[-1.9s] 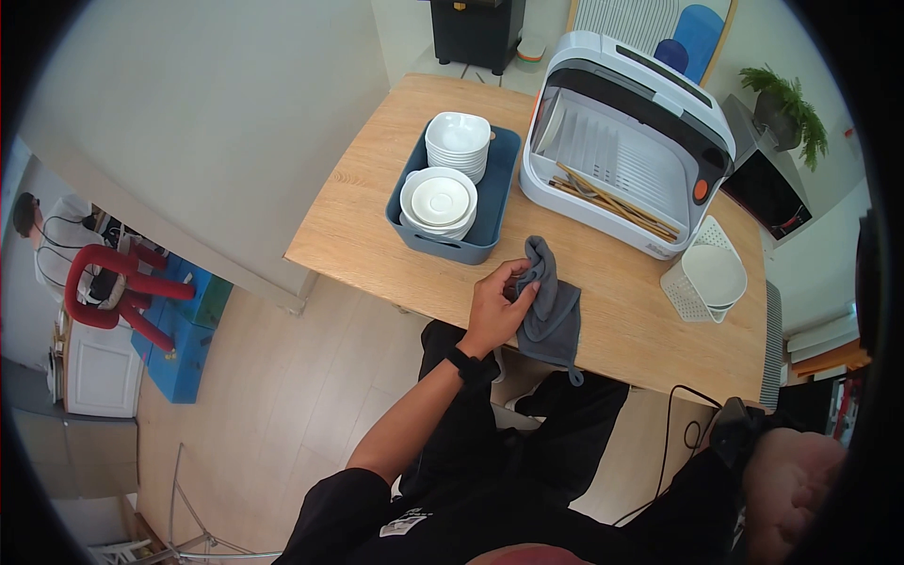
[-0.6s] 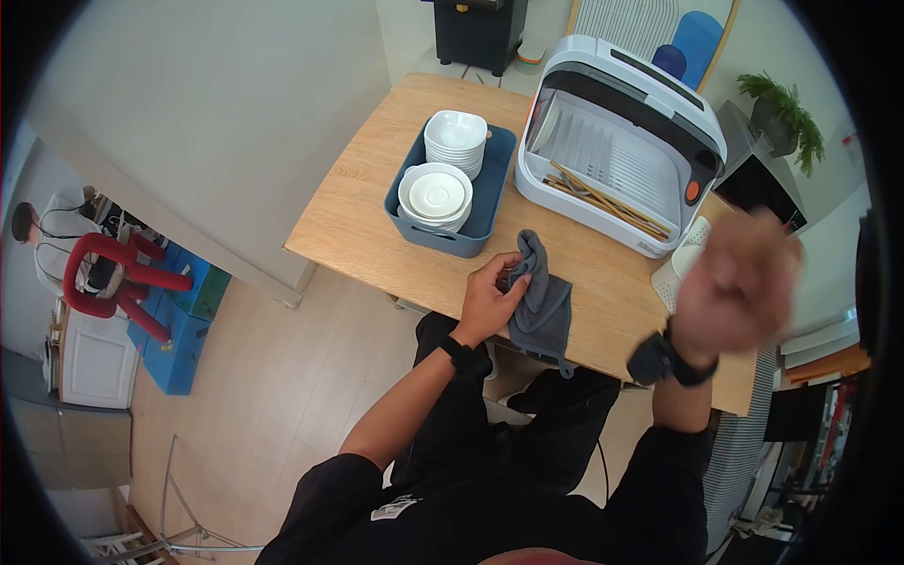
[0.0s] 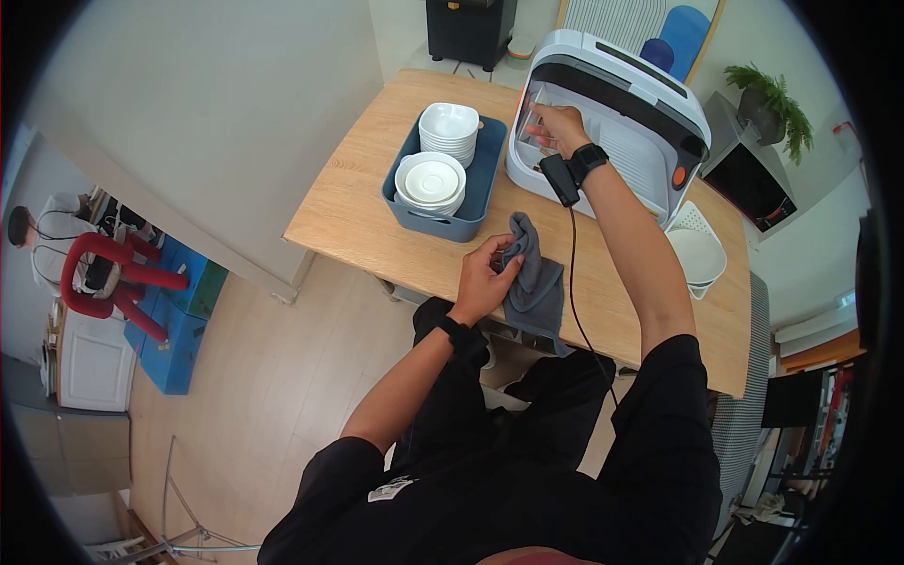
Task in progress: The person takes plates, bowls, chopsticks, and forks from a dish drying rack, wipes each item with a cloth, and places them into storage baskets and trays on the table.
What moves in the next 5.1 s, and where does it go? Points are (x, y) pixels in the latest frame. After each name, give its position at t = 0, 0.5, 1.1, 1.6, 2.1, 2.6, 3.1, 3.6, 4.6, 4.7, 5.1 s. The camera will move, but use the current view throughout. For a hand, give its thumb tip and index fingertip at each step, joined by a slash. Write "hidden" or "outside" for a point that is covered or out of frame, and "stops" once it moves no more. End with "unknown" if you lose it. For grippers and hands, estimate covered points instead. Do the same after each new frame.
gray cloth: (533, 280) (533, 278) (533, 283) (583, 306) (625, 351) (599, 334) (577, 303) (598, 310) (591, 287) stops
small white saucer: (537, 117) (535, 119) (610, 211) (588, 334) (623, 334) (604, 346) (598, 342) (623, 326) (599, 338) (601, 339) (607, 335)
left hand: (521, 258)/(514, 240) (522, 257)/(514, 238) (520, 256)/(511, 236) (572, 315)/(581, 296) (611, 363)/(631, 353) (586, 341)/(602, 337) (605, 338)/(599, 318) (616, 360)/(626, 341) (596, 336)/(612, 321) (599, 339)/(616, 322) (598, 334)/(617, 314)
right hand: (526, 101)/(533, 113) (534, 103)/(541, 114) (643, 231)/(632, 228) (601, 357)/(597, 341) (620, 373)/(613, 358) (622, 371)/(609, 359) (611, 361)/(597, 352) (621, 371)/(595, 359) (611, 364)/(588, 359) (608, 365)/(587, 361) (610, 366)/(595, 359)

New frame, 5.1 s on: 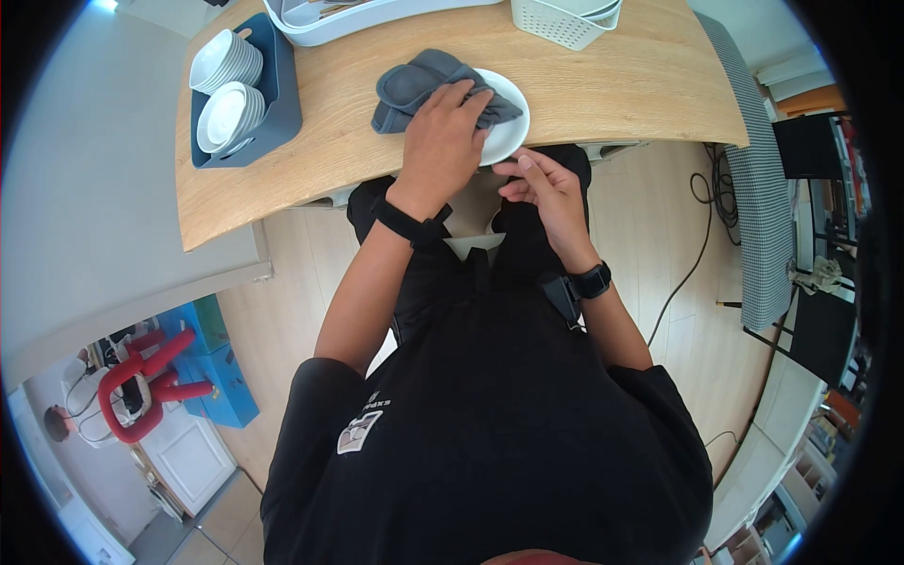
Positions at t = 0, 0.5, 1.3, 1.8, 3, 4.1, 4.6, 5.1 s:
gray cloth: (431, 83) (404, 81) (396, 84) (390, 102) hidden (407, 85) (401, 90) (394, 96)
small white saucer: (497, 124) (481, 111) stops
left hand: (484, 129)/(490, 94) (462, 118)/(464, 83) (460, 119)/(458, 83) (465, 115)/(462, 83) (472, 115)/(472, 81) stops
right hand: (526, 158)/(506, 158) (520, 213)/(548, 228) outside/(617, 556) (555, 476)/(570, 467) (577, 418)/(522, 416) (614, 406)/(599, 398) (523, 406)/(528, 396) (463, 425)/(482, 399)

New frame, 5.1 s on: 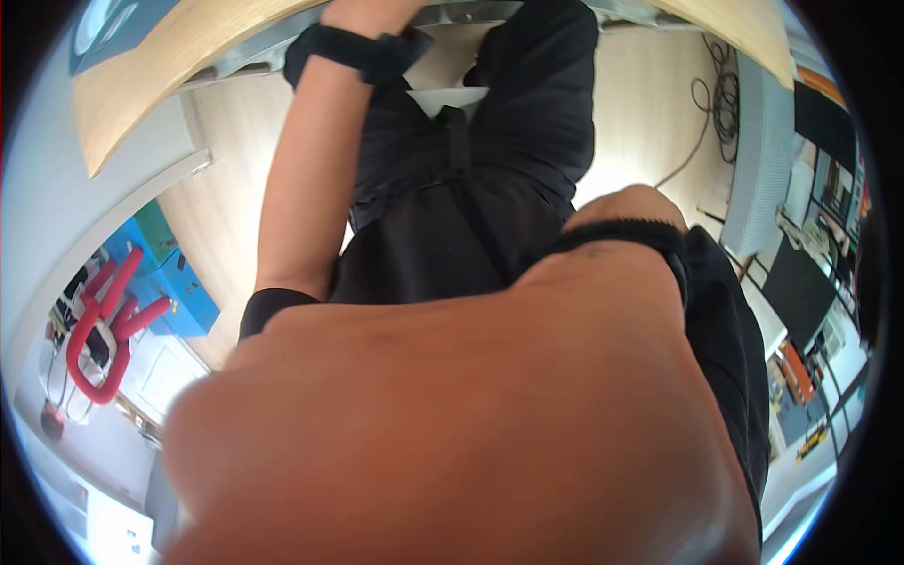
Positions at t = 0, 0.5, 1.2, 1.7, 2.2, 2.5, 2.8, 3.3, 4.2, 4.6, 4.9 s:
right hand: (458, 514)/(490, 432) outside/(483, 490) outside unknown

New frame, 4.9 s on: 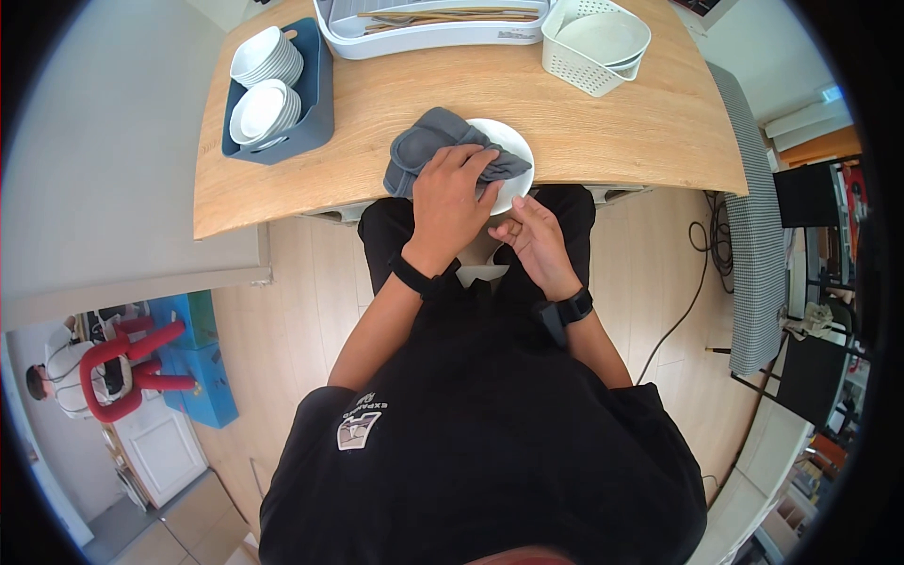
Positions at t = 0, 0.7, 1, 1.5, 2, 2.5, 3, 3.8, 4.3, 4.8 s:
gray cloth: (441, 143) (485, 168) (493, 178) (474, 160) (493, 179) (465, 173) (495, 206) (528, 233) (512, 218) (511, 192)
small white saucer: (504, 167) (523, 231) (538, 194) (514, 211) (529, 186) (530, 198) (538, 252) (575, 230) (587, 195) (532, 239)
left hand: (496, 183)/(494, 154) (528, 210)/(534, 181) (534, 234)/(544, 207) (501, 203)/(508, 179) (528, 228)/(533, 202) (472, 166)/(461, 142) (489, 187)/(499, 169) (535, 218)/(545, 200) (506, 197)/(513, 182) (501, 191)/(508, 170)
right hand: (522, 195)/(501, 194) (522, 241)/(509, 217) (554, 231)/(536, 206) (552, 242)/(542, 209) (548, 229)/(544, 198) (578, 213)/(562, 193) (567, 211)/(560, 205) (614, 182)/(604, 164) (635, 182)/(632, 170) (565, 204)/(565, 189)

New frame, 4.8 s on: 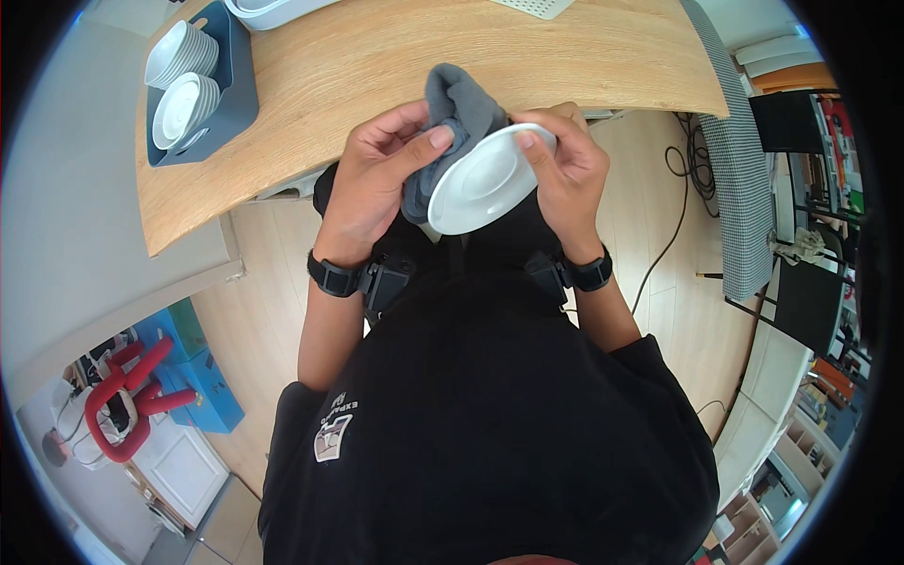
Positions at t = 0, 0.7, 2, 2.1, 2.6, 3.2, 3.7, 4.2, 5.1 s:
gray cloth: (452, 127) (455, 192) (490, 113) (488, 106) (448, 143) (428, 98) (473, 103) (452, 99) (347, 96)
small white saucer: (489, 178) (518, 140) (493, 199) (505, 180) (549, 114) (482, 145) (477, 147) (504, 98) (566, 102)
left hand: (437, 127)/(445, 102) (462, 142)/(478, 121) (484, 170)/(494, 130) (485, 169)/(495, 131) (435, 128)/(436, 97) (417, 120)/(411, 89) (452, 130)/(465, 98) (478, 144)/(505, 113) (307, 98)/(301, 75)
right hand: (520, 132)/(518, 114) (564, 96)/(559, 79) (523, 146)/(523, 123) (543, 124)/(544, 102) (609, 102)/(600, 92) (532, 133)/(514, 103) (528, 117)/(501, 97) (569, 113)/(527, 89) (639, 117)/(604, 88)

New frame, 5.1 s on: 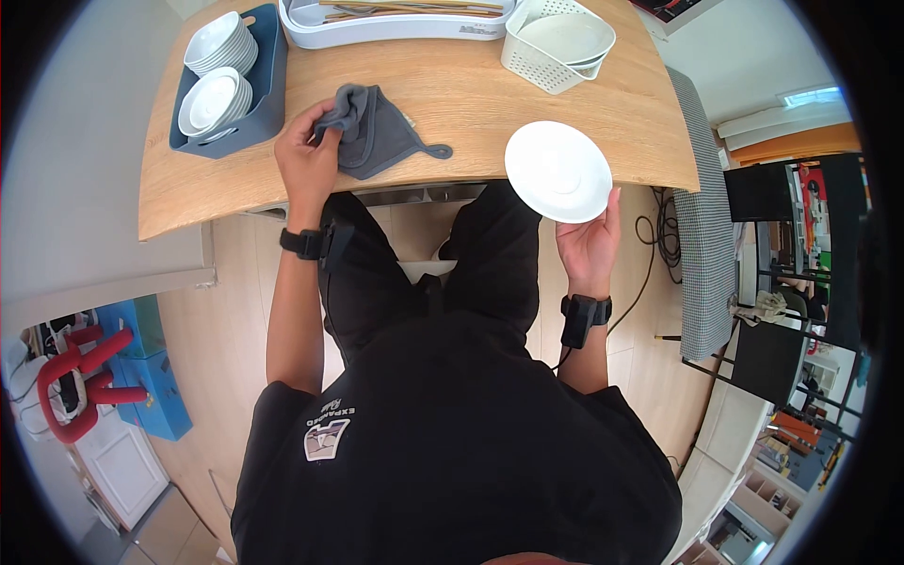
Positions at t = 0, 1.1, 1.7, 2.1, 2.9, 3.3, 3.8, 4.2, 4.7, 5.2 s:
small white saucer: (559, 172) (607, 47) (565, 26) (556, 27) (551, 33) (551, 32) (552, 34) stops
left hand: (337, 126)/(337, 102) (354, 145)/(328, 109) stops
right hand: (619, 191)/(593, 164) (657, 57)/(642, 41) (591, 7)/outside (576, 11)/(566, 10) (579, 20)/(585, 21) (583, 25)/(586, 24) (585, 26)/(587, 23) (584, 27)/(587, 24) (563, 34)/(579, 24) (545, 22)/(556, 14)

